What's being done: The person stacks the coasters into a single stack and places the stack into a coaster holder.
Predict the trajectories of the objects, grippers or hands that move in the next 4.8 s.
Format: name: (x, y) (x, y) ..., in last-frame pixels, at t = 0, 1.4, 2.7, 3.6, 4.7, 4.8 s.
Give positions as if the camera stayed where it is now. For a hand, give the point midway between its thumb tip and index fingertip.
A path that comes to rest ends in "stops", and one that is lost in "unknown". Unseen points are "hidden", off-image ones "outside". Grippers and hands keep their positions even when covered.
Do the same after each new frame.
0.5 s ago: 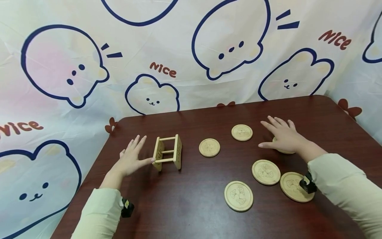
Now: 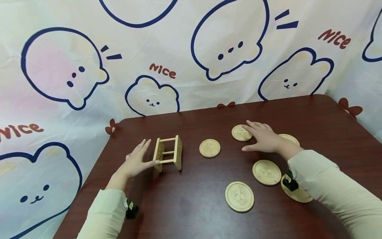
round wooden coaster: (209, 148) (209, 148) (210, 149) (217, 152) (229, 157) (229, 157)
right hand: (238, 136) (211, 143) (206, 147) (213, 150) (227, 156) (227, 156)

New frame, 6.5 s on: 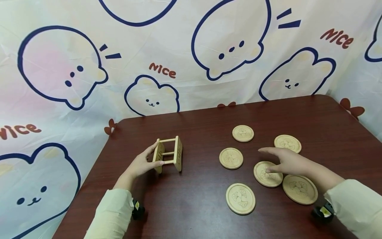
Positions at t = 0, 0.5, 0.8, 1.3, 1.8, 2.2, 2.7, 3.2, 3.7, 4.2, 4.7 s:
round wooden coaster: (300, 189) (300, 189) (300, 189) (300, 189) (300, 189) (301, 190) (300, 190) (302, 188) (293, 178) (278, 169) (263, 162)
right hand: (258, 161) (275, 169) (287, 175) (294, 182) (295, 187) (295, 190) (294, 190) (295, 188) (286, 179) (270, 170) (257, 162)

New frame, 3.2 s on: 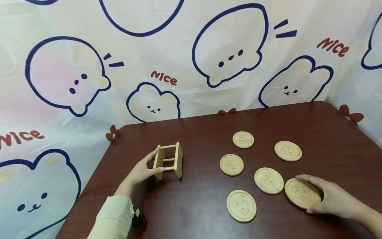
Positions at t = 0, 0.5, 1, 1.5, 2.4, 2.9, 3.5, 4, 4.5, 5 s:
round wooden coaster: (303, 194) (293, 184) (278, 175) (263, 167) (243, 164) (236, 164) (233, 164) stops
right hand: (296, 193) (286, 184) (271, 175) (257, 167) (238, 164) (231, 165) (228, 164) (227, 163) (226, 163) (229, 161)

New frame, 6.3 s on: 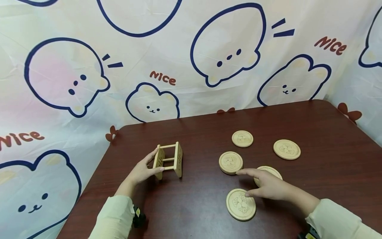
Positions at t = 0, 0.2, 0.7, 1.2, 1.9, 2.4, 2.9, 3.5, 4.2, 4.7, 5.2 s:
round wooden coaster: (241, 204) (241, 204) (241, 204) (241, 205) (241, 205) (242, 205) (242, 205) (241, 198) (239, 181) (238, 168) (236, 162)
right hand: (236, 183) (237, 189) (238, 196) (236, 202) (238, 204) (237, 205) (238, 205) (238, 199) (235, 182) (234, 167) (233, 162)

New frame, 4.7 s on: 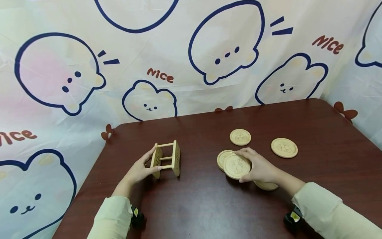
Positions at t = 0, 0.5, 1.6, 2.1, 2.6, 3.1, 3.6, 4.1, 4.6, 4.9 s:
round wooden coaster: (236, 167) (234, 161) (230, 159) stops
right hand: (232, 166) (231, 161) (226, 159) unknown

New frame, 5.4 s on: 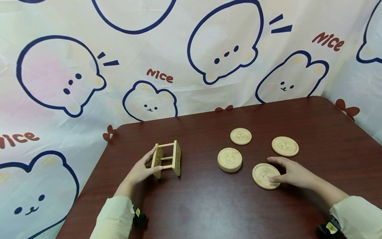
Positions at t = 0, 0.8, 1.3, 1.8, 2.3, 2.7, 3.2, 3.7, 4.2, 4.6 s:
round wooden coaster: (266, 176) (267, 176) (267, 176) (266, 176) (266, 172) (265, 166) (258, 162) (246, 159) (242, 158) (237, 158)
right hand: (263, 168) (264, 176) (262, 176) (262, 176) (261, 173) (259, 168) (253, 163) (242, 159) (237, 159) (233, 158)

